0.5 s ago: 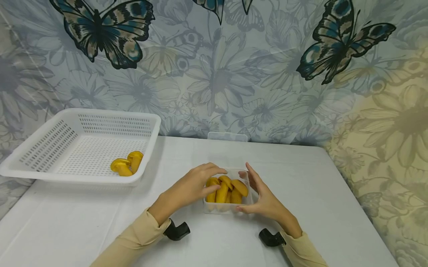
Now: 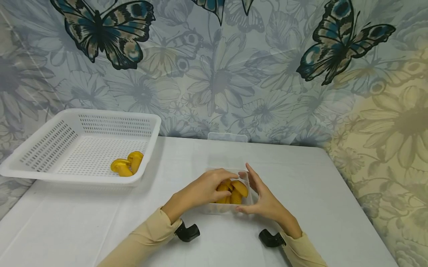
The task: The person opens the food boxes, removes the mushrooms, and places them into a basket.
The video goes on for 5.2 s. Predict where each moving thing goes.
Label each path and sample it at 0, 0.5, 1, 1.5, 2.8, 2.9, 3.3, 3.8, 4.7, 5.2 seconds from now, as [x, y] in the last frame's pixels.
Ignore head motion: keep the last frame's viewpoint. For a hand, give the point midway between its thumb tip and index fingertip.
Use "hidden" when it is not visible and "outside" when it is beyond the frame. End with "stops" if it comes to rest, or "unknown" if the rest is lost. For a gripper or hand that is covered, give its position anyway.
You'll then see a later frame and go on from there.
yellow mushroom: [238, 192] [238, 192] [236, 194] [236, 194] [209, 183] [208, 182] [204, 180] [181, 164] [137, 147] [126, 147]
left hand: [241, 186] [246, 192] [247, 197] [245, 194] [217, 182] [215, 182] [208, 179] [183, 163] [137, 145] [124, 145]

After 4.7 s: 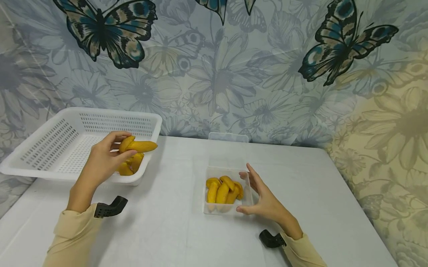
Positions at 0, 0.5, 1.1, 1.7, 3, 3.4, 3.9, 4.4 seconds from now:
yellow mushroom: [138, 146] [126, 146] [116, 150] [115, 151] [117, 142] [120, 136] stops
left hand: [138, 144] [125, 144] [117, 147] [114, 149] [115, 148] [121, 145] [135, 144] [158, 151]

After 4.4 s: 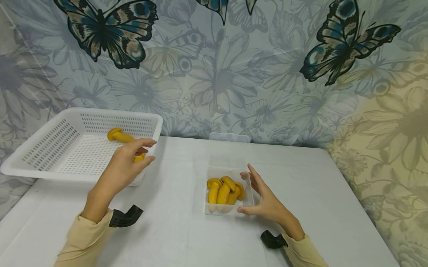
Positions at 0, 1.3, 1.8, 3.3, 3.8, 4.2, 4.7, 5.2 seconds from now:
yellow mushroom: [224, 191] [224, 191] [224, 191] [223, 194] [219, 188] [211, 179] [207, 172] [185, 166]
left hand: [159, 151] [216, 176] [234, 184] [233, 198] [229, 188] [219, 178] [212, 170] [192, 164]

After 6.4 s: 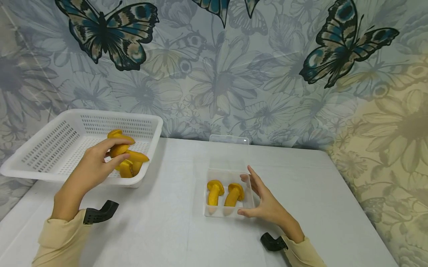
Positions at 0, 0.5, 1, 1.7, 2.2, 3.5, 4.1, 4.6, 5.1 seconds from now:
yellow mushroom: [129, 154] [118, 161] [115, 169] [105, 174] stops
left hand: [135, 151] [128, 157] [124, 163] [125, 161] [137, 157] [177, 170] [191, 175] [211, 180] [225, 184]

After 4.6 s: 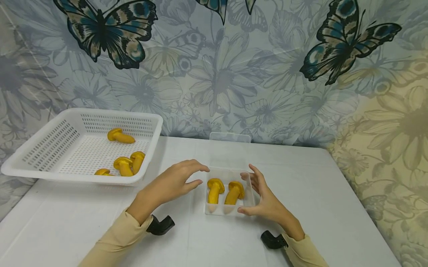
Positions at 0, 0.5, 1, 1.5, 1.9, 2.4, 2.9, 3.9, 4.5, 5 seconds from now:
yellow mushroom: [234, 193] [234, 193] [234, 193] [234, 193] [234, 193] [234, 194] [232, 194] [215, 185] [210, 180] [191, 168]
left hand: [211, 178] [225, 182] [237, 186] [245, 187] [245, 188] [245, 191] [244, 197] [226, 186] [217, 180] [197, 167]

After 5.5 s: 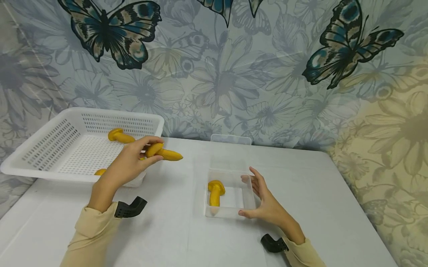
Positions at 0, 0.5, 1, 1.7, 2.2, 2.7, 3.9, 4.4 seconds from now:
yellow mushroom: [165, 153] [148, 149] [137, 145] [128, 148] [125, 150] [122, 148] [119, 153] [119, 153]
left hand: [168, 151] [150, 145] [138, 143] [129, 145] [126, 149] [128, 146] [168, 149] [189, 163]

